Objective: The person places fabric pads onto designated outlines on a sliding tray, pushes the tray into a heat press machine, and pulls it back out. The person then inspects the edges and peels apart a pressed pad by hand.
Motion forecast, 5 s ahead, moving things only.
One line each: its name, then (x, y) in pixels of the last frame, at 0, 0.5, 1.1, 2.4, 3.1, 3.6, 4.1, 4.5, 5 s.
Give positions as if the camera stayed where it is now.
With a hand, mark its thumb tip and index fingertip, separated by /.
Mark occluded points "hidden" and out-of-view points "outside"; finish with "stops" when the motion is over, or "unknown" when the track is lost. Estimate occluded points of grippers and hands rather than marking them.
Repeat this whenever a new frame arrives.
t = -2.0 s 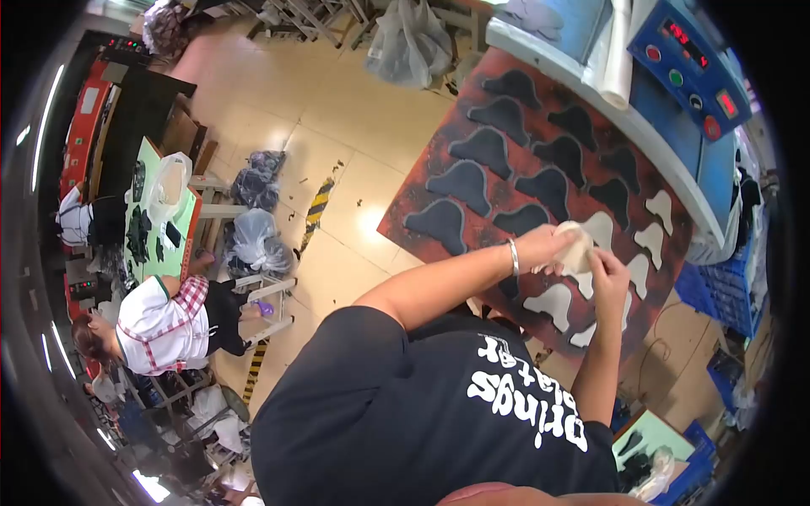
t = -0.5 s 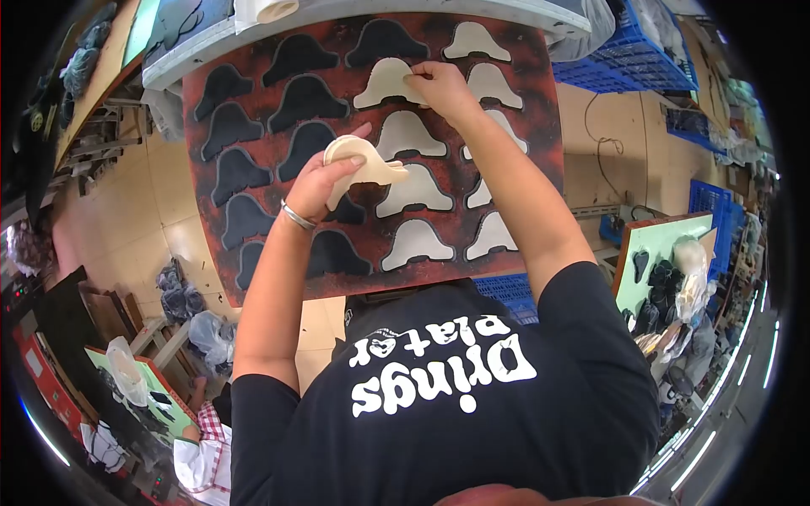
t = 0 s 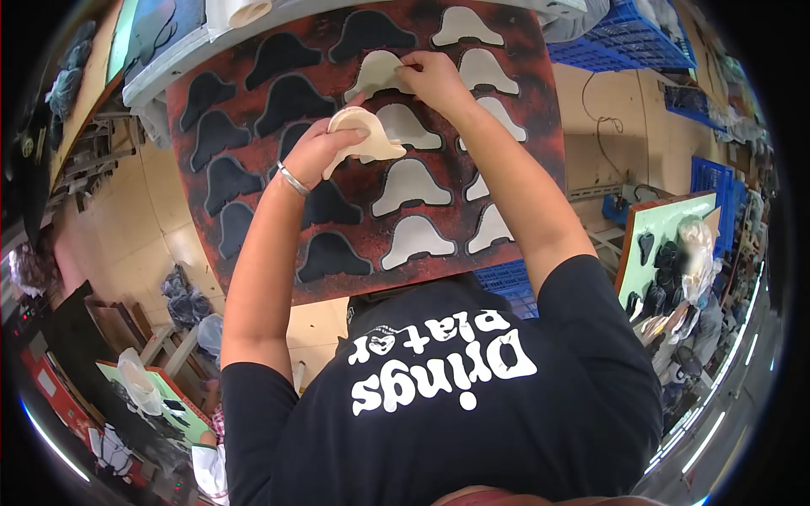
stack of cream fabric pads: (363, 137) (363, 134) (366, 134) (330, 138) (343, 109) (345, 109) (334, 103) (340, 102) (347, 88)
cream fabric pad: hidden hidden hidden hidden hidden (369, 96) (385, 37) (358, 34) (355, 30)
left hand: (361, 133)/(372, 123) (366, 132)/(374, 124) (366, 130)/(371, 130) (332, 136)/(344, 125) (341, 100)/(360, 98) (342, 85)/(372, 90) (324, 101)/(337, 96) (331, 98)/(340, 84) (343, 78)/(341, 59)
right hand: (399, 72)/(399, 68) (403, 72)/(407, 60) (404, 73)/(405, 58) (361, 121)/(354, 77) (371, 98)/(375, 100) (382, 87)/(384, 93) (405, 39)/(396, 44) (373, 30)/(379, 26) (371, 24)/(376, 21)

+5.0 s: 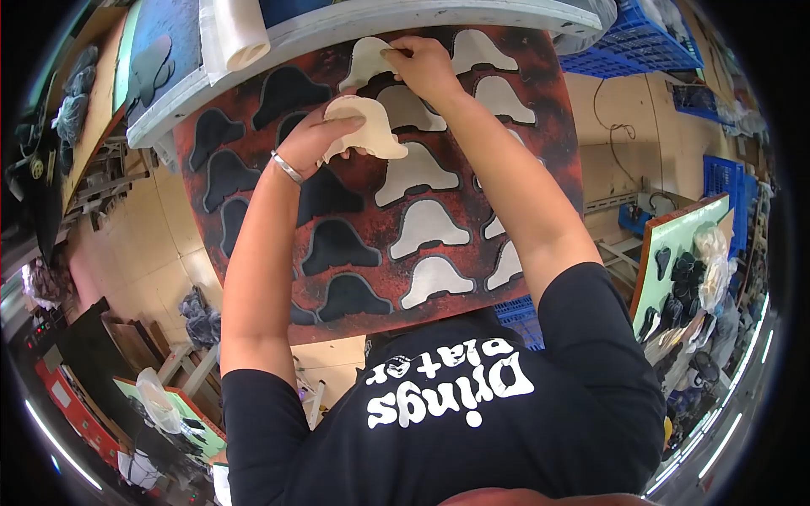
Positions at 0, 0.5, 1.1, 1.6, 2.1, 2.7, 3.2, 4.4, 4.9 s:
stack of cream fabric pads: (364, 128) (369, 131) (374, 131) (374, 129) (373, 127) (371, 125) (330, 154) (305, 362) (334, 369)
cream fabric pad: hidden hidden hidden hidden hidden hidden hidden (303, 384) (329, 343)
left hand: (360, 120)/(356, 94) (369, 124)/(358, 95) (373, 123)/(361, 93) (375, 122)/(361, 92) (374, 120)/(363, 90) (373, 119)/(367, 91) (328, 154)/(340, 149) (288, 360)/(313, 346) (319, 367)/(336, 359)
right hand: (385, 56)/(390, 51) (410, 63)/(411, 41) (410, 65)/(412, 46) (410, 62)/(414, 42) (408, 63)/(411, 44) (374, 77)/(369, 55) (363, 93)/(352, 62) (327, 348)/(328, 337) (352, 316)/(354, 300)

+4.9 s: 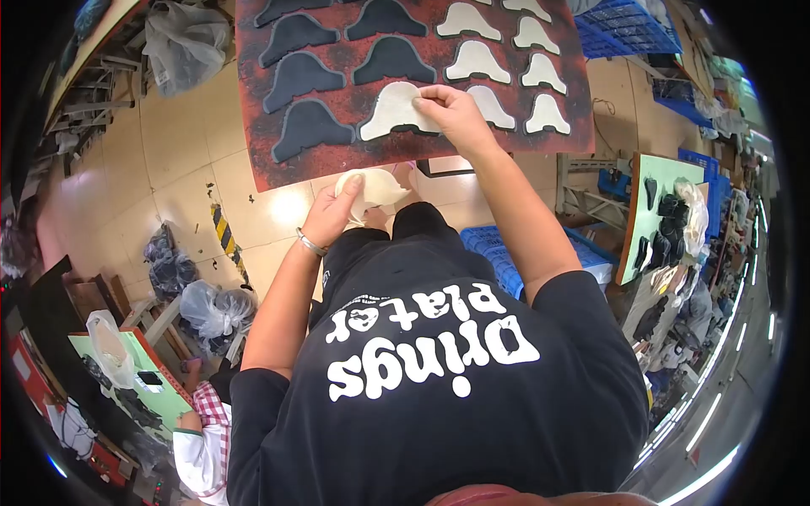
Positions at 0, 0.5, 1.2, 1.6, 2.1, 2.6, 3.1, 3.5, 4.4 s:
stack of cream fabric pads: (373, 188) (385, 182) (390, 177) (389, 176) (392, 174) (389, 171) (367, 143) (365, 106) (375, 100)
cream fabric pad: hidden hidden hidden hidden hidden hidden hidden (447, 11) (411, 3)
left hand: (357, 178)/(374, 180) (377, 172)/(384, 162) (385, 164)/(380, 136) (386, 162)/(383, 137) (387, 161)/(389, 159) (382, 157)/(384, 142) (349, 131)/(370, 136) (348, 89)/(372, 96) (373, 81)/(373, 72)
right hand: (417, 101)/(415, 95) (411, 102)/(412, 97) (422, 112)/(425, 94) (423, 113)/(422, 96) (422, 114)/(422, 98) (388, 151)/(379, 109) (400, 128)/(393, 97) (423, 61)/(423, 65) (405, 45)/(411, 48)

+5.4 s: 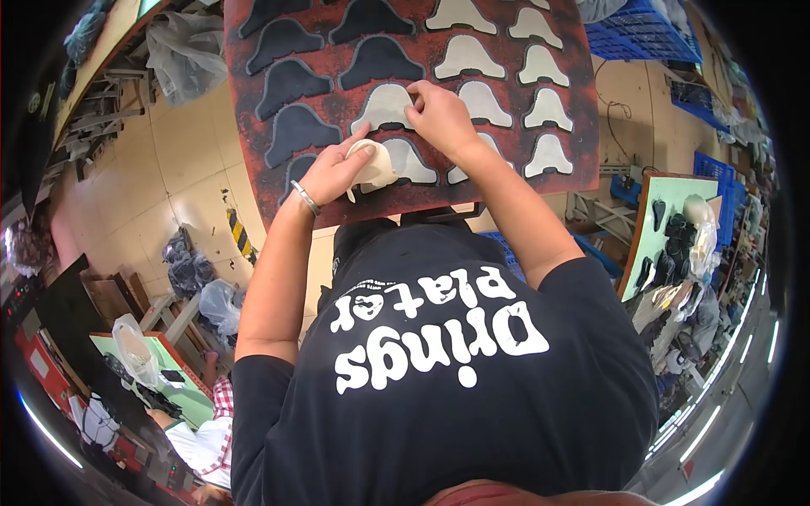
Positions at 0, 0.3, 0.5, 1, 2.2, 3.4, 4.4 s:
stack of cream fabric pads: (372, 164) (372, 163) (366, 163) (358, 124) (352, 108) (367, 108) (370, 107)
cream fabric pad: hidden hidden hidden hidden (395, 68) (375, 53) (376, 53)
left hand: (369, 150)/(371, 137) (369, 150)/(367, 131) (363, 148)/(366, 135) (347, 108)/(368, 116) (333, 96)/(361, 93) (359, 90)/(370, 96) (364, 90)/(367, 83)
right hand: (410, 108)/(412, 90) (380, 135)/(373, 103) (378, 147)/(366, 109) (381, 102)/(381, 95) (409, 60)/(404, 63) (393, 51)/(392, 41) (400, 52)/(401, 39)

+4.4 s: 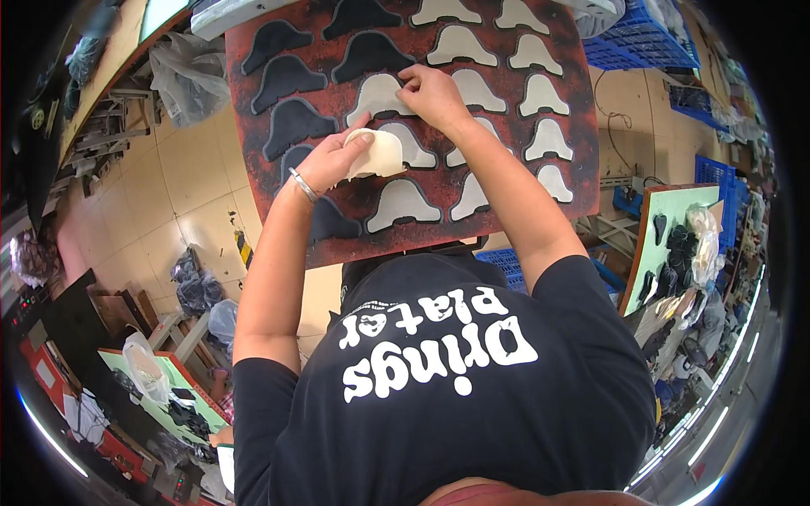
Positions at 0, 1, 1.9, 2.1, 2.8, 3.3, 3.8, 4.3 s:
stack of cream fabric pads: (376, 152) (372, 152) (364, 116) (350, 110) (346, 117) (355, 105) stops
cream fabric pad: hidden hidden (385, 100) (386, 48) (365, 52) stops
left hand: (369, 136)/(372, 125) (367, 137)/(374, 133) (351, 95)/(378, 95) (328, 99)/(351, 98) (332, 98)/(351, 97) (343, 86)/(358, 93) stops
right hand: (403, 92)/(403, 77) (374, 132)/(365, 94) (401, 87)/(394, 87) (411, 47)/(405, 48) (378, 37)/(379, 35) (376, 35)/(376, 33) (389, 39)/(385, 22) (385, 44)/(383, 26)

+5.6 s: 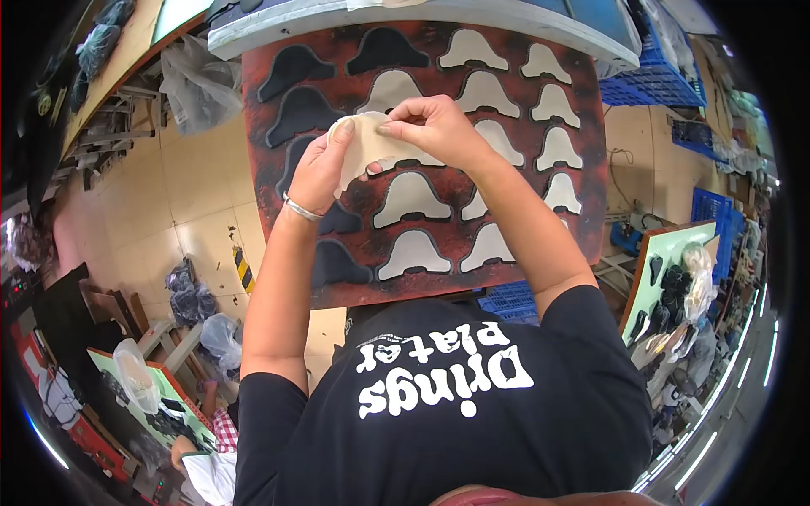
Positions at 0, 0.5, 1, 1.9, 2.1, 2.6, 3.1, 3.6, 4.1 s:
stack of cream fabric pads: (358, 143) (347, 115) (355, 116) (366, 103) (366, 102) (357, 110) (364, 103) (366, 103) (359, 97)
cream fabric pad: (376, 135) (378, 99) (381, 47) (382, 44) (383, 44) (382, 44) (382, 45) (382, 44) (379, 39)
left hand: (349, 122)/(375, 127) (349, 103)/(366, 107) (346, 101)/(361, 109) (365, 88)/(371, 91) (364, 89)/(370, 92) (354, 99)/(361, 96) (364, 90)/(369, 90) (366, 90)/(368, 81) (357, 86)/(362, 87)
right hand: (386, 127)/(384, 122) (400, 98)/(399, 96) (399, 48)/(402, 48) (401, 43)/(402, 45) (406, 42)/(407, 43) (406, 44)/(405, 47) (407, 47)/(407, 46) (406, 52)/(411, 45) (363, 73)/(361, 41)

